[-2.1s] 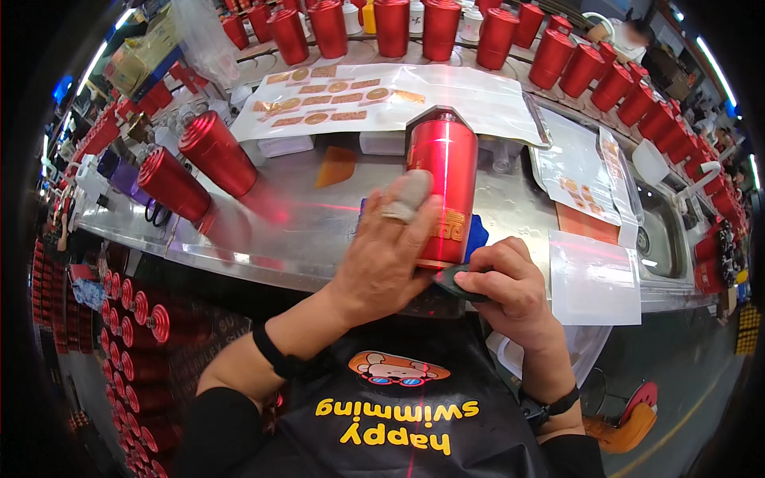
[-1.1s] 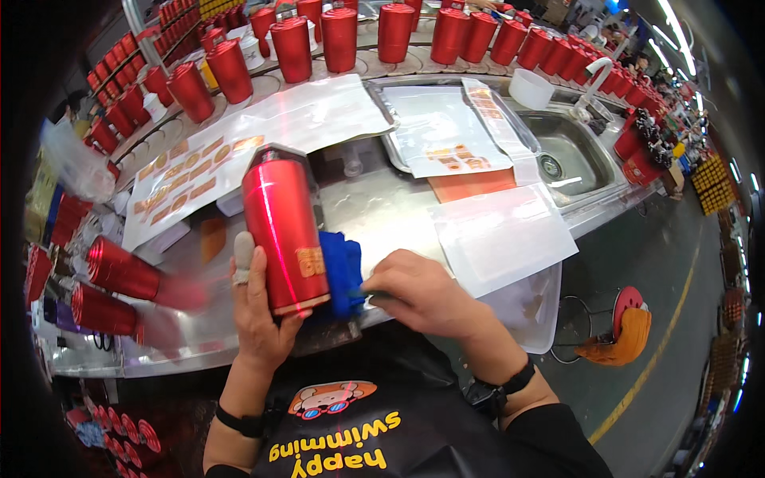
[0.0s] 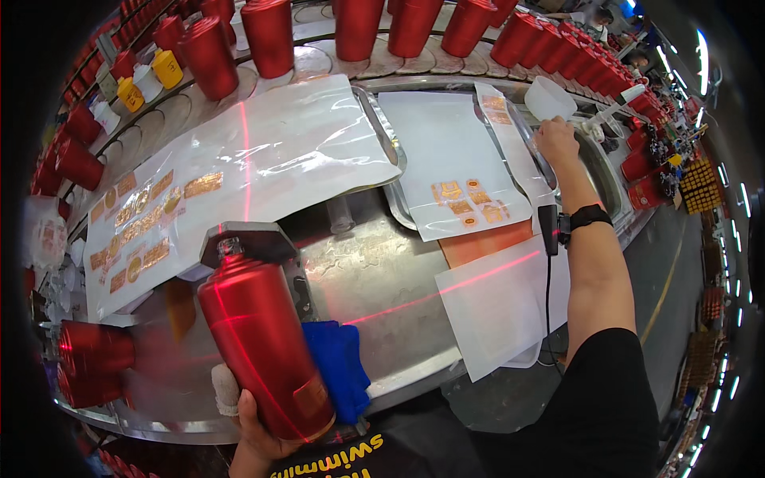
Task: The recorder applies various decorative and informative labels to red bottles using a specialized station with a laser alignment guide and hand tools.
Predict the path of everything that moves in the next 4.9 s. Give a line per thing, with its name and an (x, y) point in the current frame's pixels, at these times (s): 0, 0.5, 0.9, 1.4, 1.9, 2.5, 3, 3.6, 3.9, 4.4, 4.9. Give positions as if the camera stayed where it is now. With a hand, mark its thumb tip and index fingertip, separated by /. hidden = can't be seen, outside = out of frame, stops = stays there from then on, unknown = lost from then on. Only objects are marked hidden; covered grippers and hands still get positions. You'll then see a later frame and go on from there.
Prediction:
red bottle: (264, 347) (282, 338) (280, 342) (268, 350) (275, 341) (274, 341) (277, 341) (267, 339) (269, 341) (269, 341) (275, 343)
green squeegee: hidden hidden (361, 250) (329, 274) (309, 290) (304, 286) (307, 281) (307, 287) (310, 292) (314, 299) (318, 306)
gold square-seal decal: (475, 139) (422, 187) (320, 286) (280, 327) (280, 315) (271, 311) (281, 311) (264, 309) (268, 314) (266, 314) (272, 317)
left hand: (237, 392)/(273, 348) (331, 421)/(257, 373) (338, 410)/(233, 350) (268, 356)/(211, 276) (254, 312)/(218, 257) (257, 322)/(219, 256) (248, 303)/(223, 252) (253, 330)/(209, 259) (253, 331)/(211, 259) (253, 330)/(213, 258) (261, 340)/(214, 264)
right hand: (538, 134)/(544, 134) (430, 124)/(431, 118) (318, 283)/(325, 263) (258, 321)/(256, 302) (275, 302)/(290, 279) (268, 308)/(291, 277) (272, 285)/(293, 272) (271, 303)/(288, 279) (393, 182)/(382, 156) (384, 133)/(385, 128) (285, 335)/(297, 255)

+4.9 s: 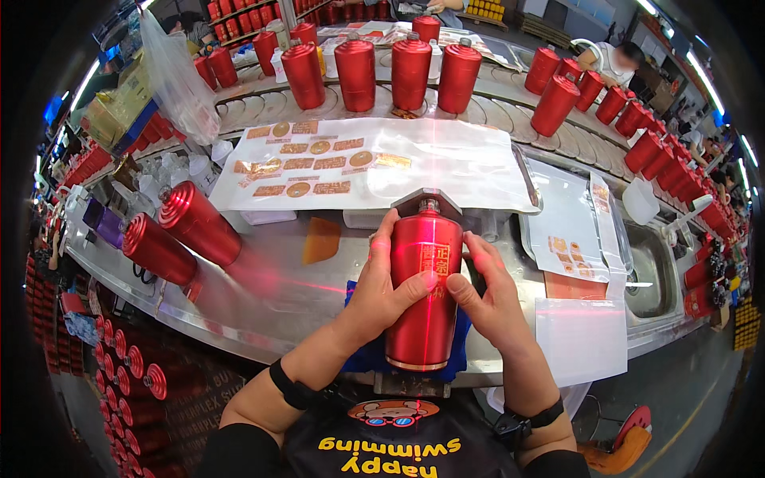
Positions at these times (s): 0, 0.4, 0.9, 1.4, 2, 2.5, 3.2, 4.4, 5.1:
red bottle: (424, 289) (424, 283) (423, 289) (423, 287) (424, 288) (421, 286) (426, 289) (422, 289) (223, 446)
green squeegee: (473, 272) (471, 265) (469, 272) (449, 231) (479, 280) (427, 265) (428, 310) (472, 298) (441, 366)
left hand: (432, 274)/(394, 215) (416, 257)/(397, 210) (428, 273)/(394, 214) (428, 269)/(393, 214) (424, 341)/(398, 250) (425, 364)/(381, 284) (416, 370)/(381, 282) (421, 185)/(438, 194) (183, 429)/(178, 407)
right hand: (446, 281)/(466, 235) (448, 272)/(464, 229) (442, 281)/(462, 232) (443, 231)/(448, 214) (469, 279)/(474, 267) (446, 273)/(443, 268) (433, 309)/(427, 293) (476, 305)/(483, 294) (436, 374)/(436, 334)

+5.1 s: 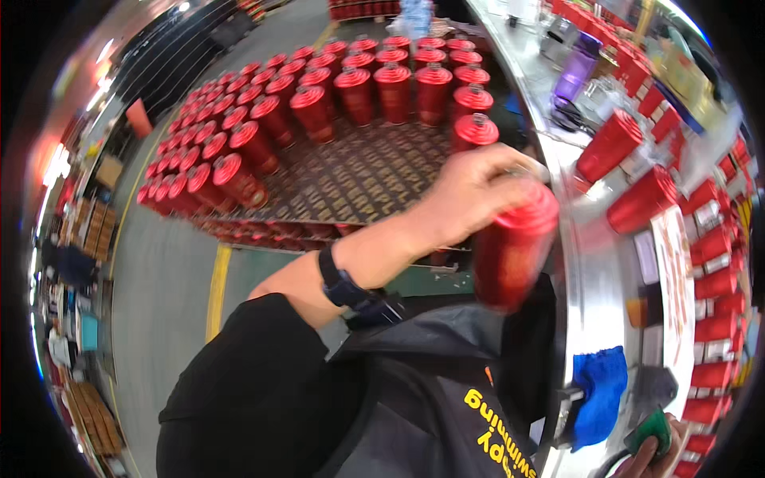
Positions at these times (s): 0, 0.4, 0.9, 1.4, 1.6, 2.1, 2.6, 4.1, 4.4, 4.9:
red bottle: (515, 243) (292, 138) (288, 146) hidden hidden hidden hidden hidden hidden hidden
red bottle: (643, 201) (643, 201) (643, 201) (658, 218) (651, 337) (619, 395) (618, 394) (644, 409) stops
green squeegee: (649, 434) (659, 329) (669, 347) (677, 368) (681, 376) (617, 431) hidden hidden hidden hidden
gold two-character decal: hidden hidden hidden hidden hidden hidden outside outside (632, 459) (626, 471)
left hand: (544, 199)/(552, 190) (284, 110)/(275, 111) (287, 114)/(266, 111) (617, 229)/(645, 163) (673, 349)/(687, 301) (658, 399)/(648, 387) (652, 399)/(654, 367) (651, 426)/(653, 412) (639, 460)/(622, 470) (625, 466)/(624, 463)
right hand: (654, 433)/(665, 424) (671, 332)/(680, 322) (691, 214)/(694, 196) (687, 219)/(696, 224) (715, 329)/(708, 328) (656, 417)/(654, 404) outside outside (609, 475)/(620, 476) (635, 476)/outside

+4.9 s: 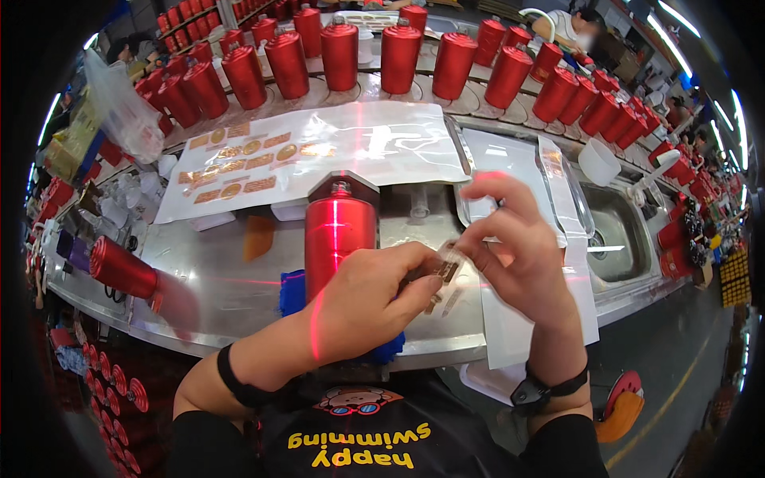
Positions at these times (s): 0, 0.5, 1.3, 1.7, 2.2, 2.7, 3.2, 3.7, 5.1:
green squeegee: hidden hidden (475, 180) hidden hidden hidden hidden hidden (382, 252)
gold two-character decal: (443, 278) (485, 166) (386, 242) (345, 262) (340, 254) stops
left hand: (432, 284)/(434, 275) (323, 287)/(300, 231) (323, 257)/(323, 222) (329, 266)/(319, 222) (335, 270)/(314, 221) (348, 275)/(312, 221) (339, 263)/(313, 217) (338, 264)/(313, 216) (312, 249)/(315, 216)
right hand: (467, 243)/(478, 235) (485, 157)/(490, 155) (417, 200)/(439, 192) (349, 217)/(363, 210) (344, 208)/(354, 199) (343, 208)/(355, 200) (344, 209)/(355, 201) (342, 209)/(356, 202) (339, 265)/(385, 203)

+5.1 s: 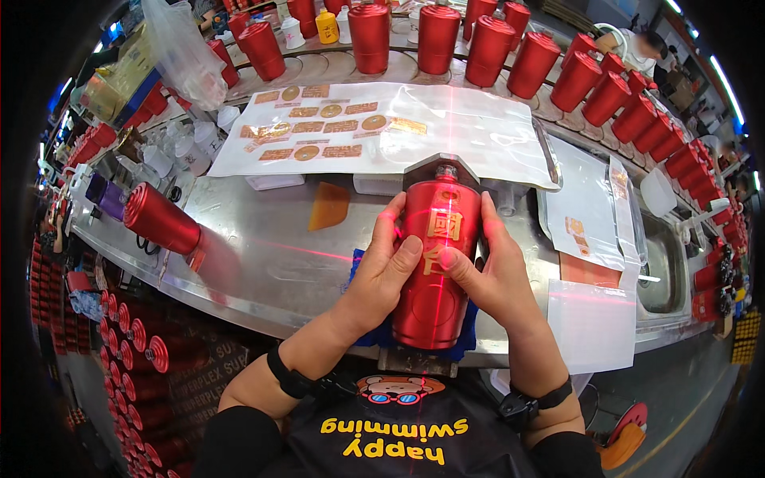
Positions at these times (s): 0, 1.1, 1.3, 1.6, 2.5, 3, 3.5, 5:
green squeegee: (480, 249) (483, 252) (484, 253) (484, 248) (484, 235) (490, 233) (476, 164) (471, 333)
left hand: (416, 236)/(411, 197) (438, 226)/(405, 185) (441, 217)/(416, 181) (444, 220)/(409, 179) (438, 208)/(424, 176) (439, 231)/(442, 182) (406, 196)/(402, 153) (419, 359)/(408, 267)

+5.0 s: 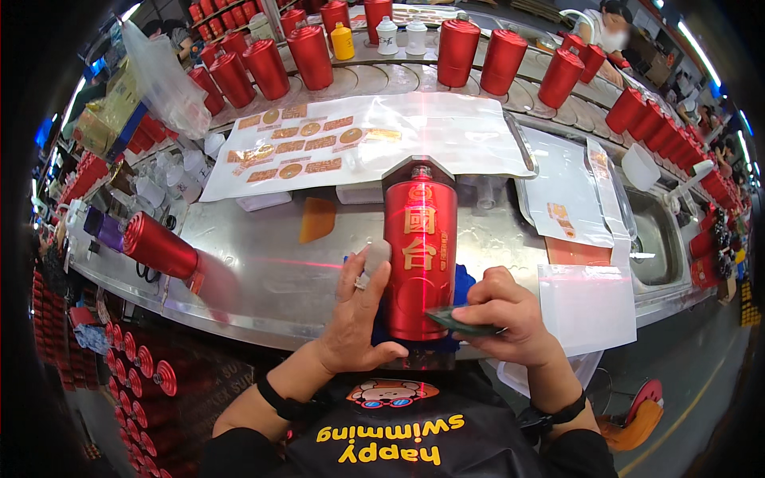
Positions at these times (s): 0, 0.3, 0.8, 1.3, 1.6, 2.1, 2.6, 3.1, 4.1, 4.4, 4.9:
green squeegee: (461, 321) (496, 304) (534, 284) hidden hidden hidden hidden hidden hidden hidden hidden
gold oval-medallion decal strip: (350, 135) (350, 135) (350, 135) (350, 135) (350, 135) (345, 137) (343, 140) (351, 108) (460, 136) (468, 129) (423, 97)
left hand: (414, 352)/(393, 265) (426, 268)/(444, 219) (436, 244)/(448, 205) (390, 342)/(400, 289) (367, 316)/(372, 268) (330, 149)/(336, 132) (354, 135)/(351, 132) (366, 106)/(366, 104) (386, 127)/(378, 132) (379, 129)/(371, 135) (427, 118)/(435, 88)
right hand: (462, 333)/(459, 313) (487, 309)/(494, 295) (536, 274)/(543, 246) (442, 136)/(406, 138) (418, 135)/(386, 127) (401, 142)/(376, 132) (403, 130)/(386, 120) (386, 91)/(387, 92) (486, 129)/(492, 129) (483, 123)/(489, 122) (470, 80)/(479, 75)

